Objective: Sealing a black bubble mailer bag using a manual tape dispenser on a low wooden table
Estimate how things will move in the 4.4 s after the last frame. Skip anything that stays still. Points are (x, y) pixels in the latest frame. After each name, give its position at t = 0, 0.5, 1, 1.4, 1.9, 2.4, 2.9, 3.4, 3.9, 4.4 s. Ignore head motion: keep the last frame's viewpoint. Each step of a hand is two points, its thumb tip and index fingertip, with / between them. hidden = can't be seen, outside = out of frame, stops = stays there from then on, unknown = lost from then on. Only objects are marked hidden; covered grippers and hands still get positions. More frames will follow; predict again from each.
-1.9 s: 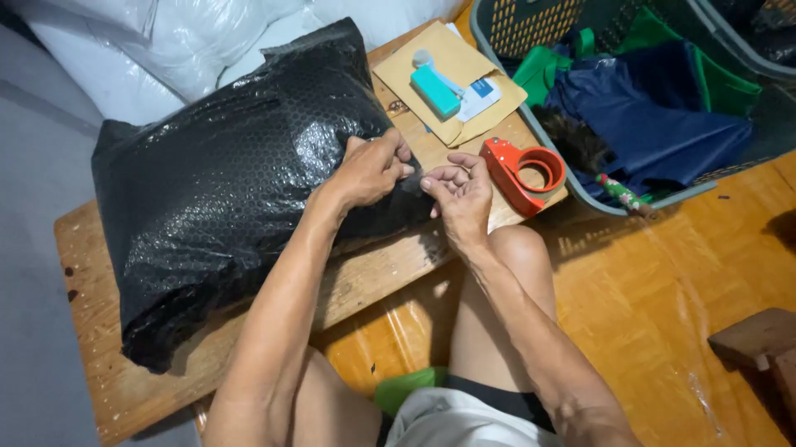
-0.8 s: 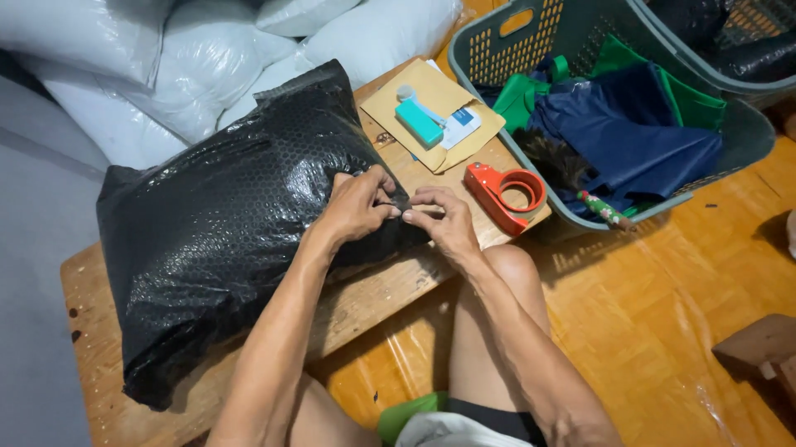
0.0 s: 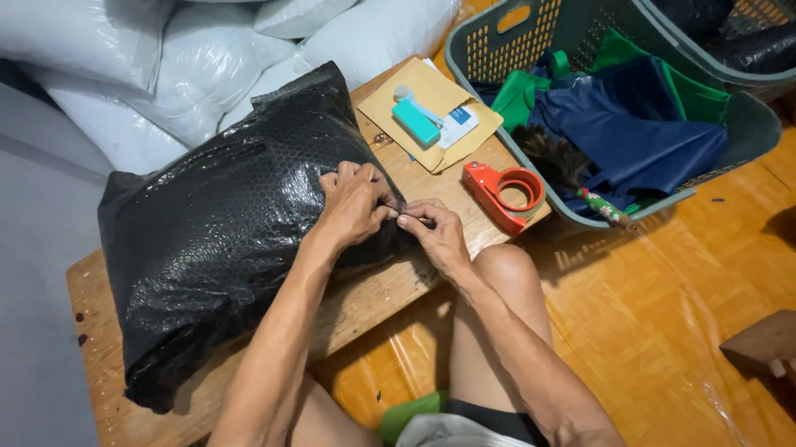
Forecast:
left hand: (389, 215)/(386, 211) (389, 213)/(385, 204) (384, 203)/(381, 195) (377, 194)/(381, 192) (381, 216)/(385, 205) (381, 216)/(381, 203) (366, 203)/(377, 198) (375, 212)/(379, 201) (370, 216)/(377, 201) (291, 203)/(313, 182)
right hand: (399, 218)/(403, 215) (399, 200)/(402, 201) (393, 202)/(412, 198) (389, 198)/(400, 205) (392, 197)/(398, 206) (402, 200)/(403, 202) (377, 211)/(399, 195) (383, 218)/(384, 200) (387, 221)/(385, 208) (392, 215)/(395, 204)

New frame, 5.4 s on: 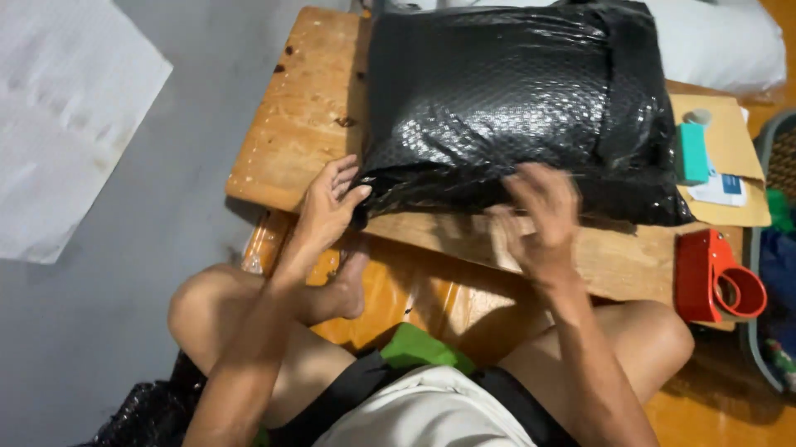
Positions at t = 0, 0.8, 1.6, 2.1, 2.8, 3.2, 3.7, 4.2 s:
black bubble mailer bag: (516, 109) (445, 105) (428, 108) (432, 105) (436, 102) (437, 109) stops
left hand: (366, 188)/(352, 155) (360, 184)/(355, 177) (357, 191)/(357, 188) (370, 188)/(361, 190) (352, 193)/(350, 191) (356, 208)/(348, 194) (353, 209)/(344, 193) (343, 199)/(347, 202)
right hand: (495, 208)/(507, 182) (359, 202)/(360, 196) (345, 184)/(350, 182) (358, 201)/(360, 197) (364, 167)/(370, 163) (362, 168)/(372, 163) (347, 185)/(350, 175) (347, 181)/(349, 175)

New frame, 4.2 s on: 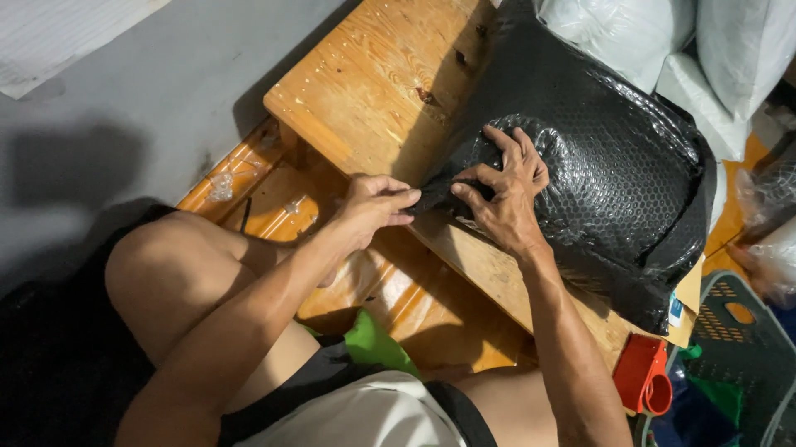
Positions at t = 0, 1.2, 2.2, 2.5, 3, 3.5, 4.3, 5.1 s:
black bubble mailer bag: (577, 166) (585, 162) (596, 174) (593, 175) stops
left hand: (420, 190)/(411, 189) (474, 210)/(461, 190) (448, 245)/(469, 230) (449, 226)/(456, 226) (452, 227)/(454, 228) (445, 221)/(456, 224) (440, 223)/(459, 220) (431, 214)/(430, 208)
right hand: (452, 183)/(456, 177) (487, 213)/(484, 207) (475, 258)/(476, 254) (468, 259)/(484, 239) (471, 245)/(479, 222) (469, 256)/(480, 222) (476, 254)/(474, 248) (478, 257)/(483, 261)

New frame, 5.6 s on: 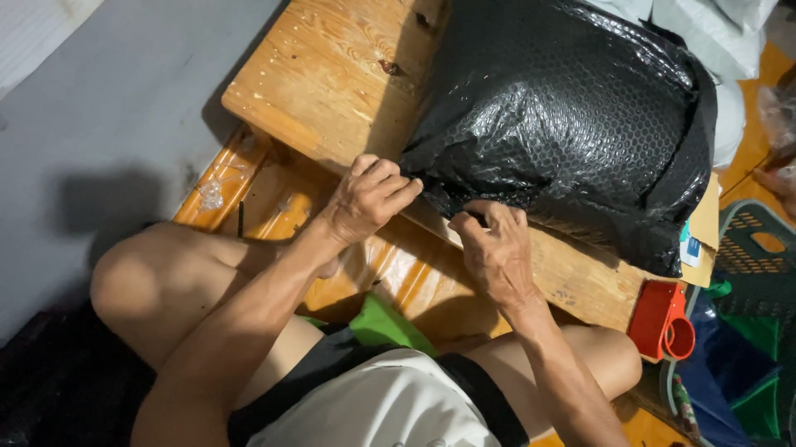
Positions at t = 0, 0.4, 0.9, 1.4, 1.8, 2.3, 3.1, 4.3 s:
black bubble mailer bag: (563, 127) (567, 126) (567, 124) (570, 122) (572, 116) (581, 118) (613, 127) (603, 127)
left hand: (414, 187)/(420, 184) (405, 181)/(401, 181) (421, 204)/(416, 184) (426, 166)/(424, 136) (435, 173)/(430, 156) (437, 159)/(436, 139) (447, 155)/(465, 134) (446, 148)/(435, 140)
right hand: (461, 223)/(463, 226) (465, 225)/(467, 224) (469, 222)/(466, 221) (459, 189)/(456, 194) (449, 153)/(456, 151) (451, 147)/(476, 129) (470, 171)/(473, 155) (476, 197)/(468, 196)

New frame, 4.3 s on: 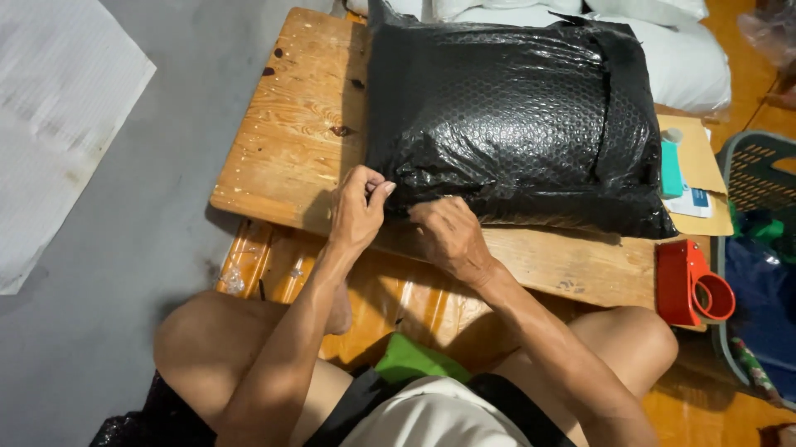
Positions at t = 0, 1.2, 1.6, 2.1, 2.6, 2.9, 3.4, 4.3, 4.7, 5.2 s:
black bubble mailer bag: (512, 124) (504, 130) (504, 130) (506, 132) (503, 130) (505, 128) (495, 134) (488, 136) (489, 131) (492, 129)
left hand: (391, 184)/(381, 181) (380, 209)/(376, 198) (379, 192)/(357, 191) (387, 203)/(357, 183) (381, 211)/(358, 194) (377, 217)/(355, 197) (381, 212)/(373, 199) (363, 242)/(363, 214) (372, 220)/(358, 212) (360, 226)/(360, 213)
right hand: (420, 219)/(413, 221) (393, 213)/(404, 220) (399, 215)/(413, 220) (405, 217)/(416, 220) (388, 216)/(394, 165) (394, 211)/(394, 164) (416, 260)/(400, 235) (398, 222)/(390, 224) (402, 263)/(397, 256) (411, 248)/(404, 247)

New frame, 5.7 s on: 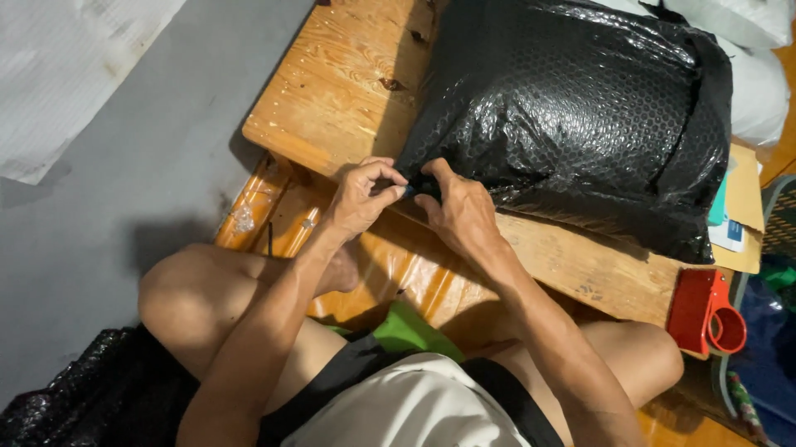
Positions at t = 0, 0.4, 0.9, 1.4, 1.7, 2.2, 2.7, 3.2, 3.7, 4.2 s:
black bubble mailer bag: (572, 118) (563, 117) (566, 117) (571, 116) (571, 115) (560, 117) (554, 114) (552, 114) (564, 114) (565, 116)
left hand: (402, 190)/(404, 178) (403, 188)/(402, 176) (404, 183)/(391, 179) (404, 186)/(404, 177) (402, 202)/(397, 191) (395, 187)/(389, 179) (399, 179)/(396, 162) (395, 176)/(395, 163) (401, 166)/(399, 169) (409, 195)/(376, 168)
right hand: (420, 202)/(426, 174) (429, 207)/(428, 196) (421, 204)/(423, 196) (416, 207)/(411, 194) (401, 194)/(392, 165) (436, 174)/(427, 150) (427, 156)/(427, 133) (415, 150)/(416, 156) (408, 148)/(422, 144) (412, 138)/(408, 115)

